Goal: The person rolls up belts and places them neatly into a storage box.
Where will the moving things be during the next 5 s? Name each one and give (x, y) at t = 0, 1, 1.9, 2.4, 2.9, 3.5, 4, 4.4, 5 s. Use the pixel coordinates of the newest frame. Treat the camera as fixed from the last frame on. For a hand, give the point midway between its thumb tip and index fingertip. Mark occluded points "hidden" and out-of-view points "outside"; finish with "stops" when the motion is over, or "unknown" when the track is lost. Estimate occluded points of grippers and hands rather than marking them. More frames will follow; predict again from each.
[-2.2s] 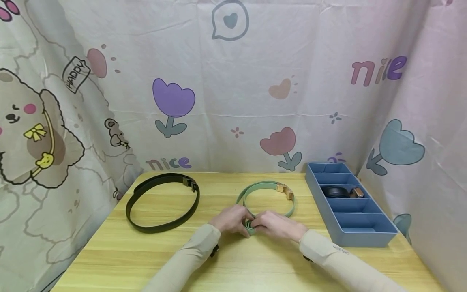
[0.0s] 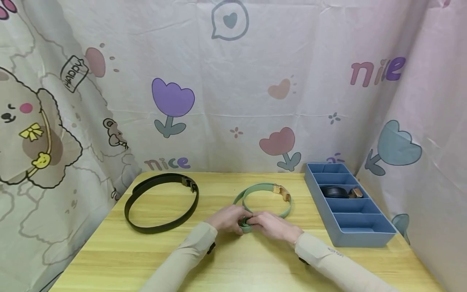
green belt with gold buckle: (246, 224) (247, 224) (244, 223) (243, 223) (245, 224) (237, 221) (230, 221) (232, 223) (241, 231)
left hand: (244, 232) (244, 233) (243, 231) (240, 233) (240, 233) (233, 230) (226, 231) (228, 234) (235, 241)
right hand: (244, 230) (244, 232) (243, 232) (242, 234) (242, 231) (270, 218) (291, 206) (274, 205) (283, 201)

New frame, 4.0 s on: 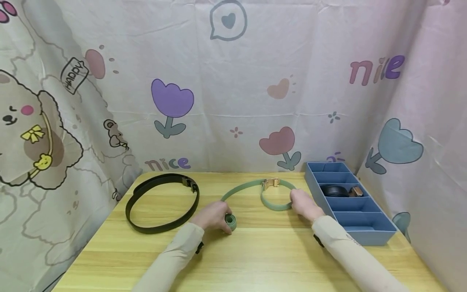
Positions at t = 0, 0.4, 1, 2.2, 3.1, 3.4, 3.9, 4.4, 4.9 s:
green belt with gold buckle: (231, 221) (232, 223) (241, 230) (246, 223) (247, 221) stops
left hand: (226, 231) (228, 234) (236, 241) (242, 233) (244, 233) (244, 230) stops
right hand: (291, 206) (274, 204) (283, 200) (246, 233) (245, 234) (246, 232) (245, 231) stops

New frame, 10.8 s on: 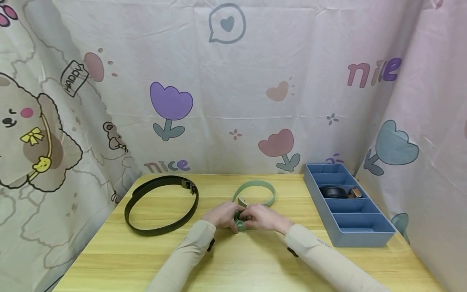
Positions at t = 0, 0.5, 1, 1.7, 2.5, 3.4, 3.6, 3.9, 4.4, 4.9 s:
right hand: (237, 226) (245, 208) (268, 207) (274, 197) (239, 231) (238, 228) (236, 229) (238, 228) stops

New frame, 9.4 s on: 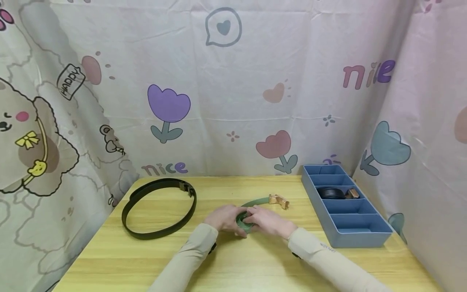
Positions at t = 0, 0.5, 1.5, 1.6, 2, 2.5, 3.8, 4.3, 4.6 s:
right hand: (241, 230) (239, 230) (238, 228) (238, 228) (241, 225) (247, 210) (246, 222) (242, 223) (246, 216)

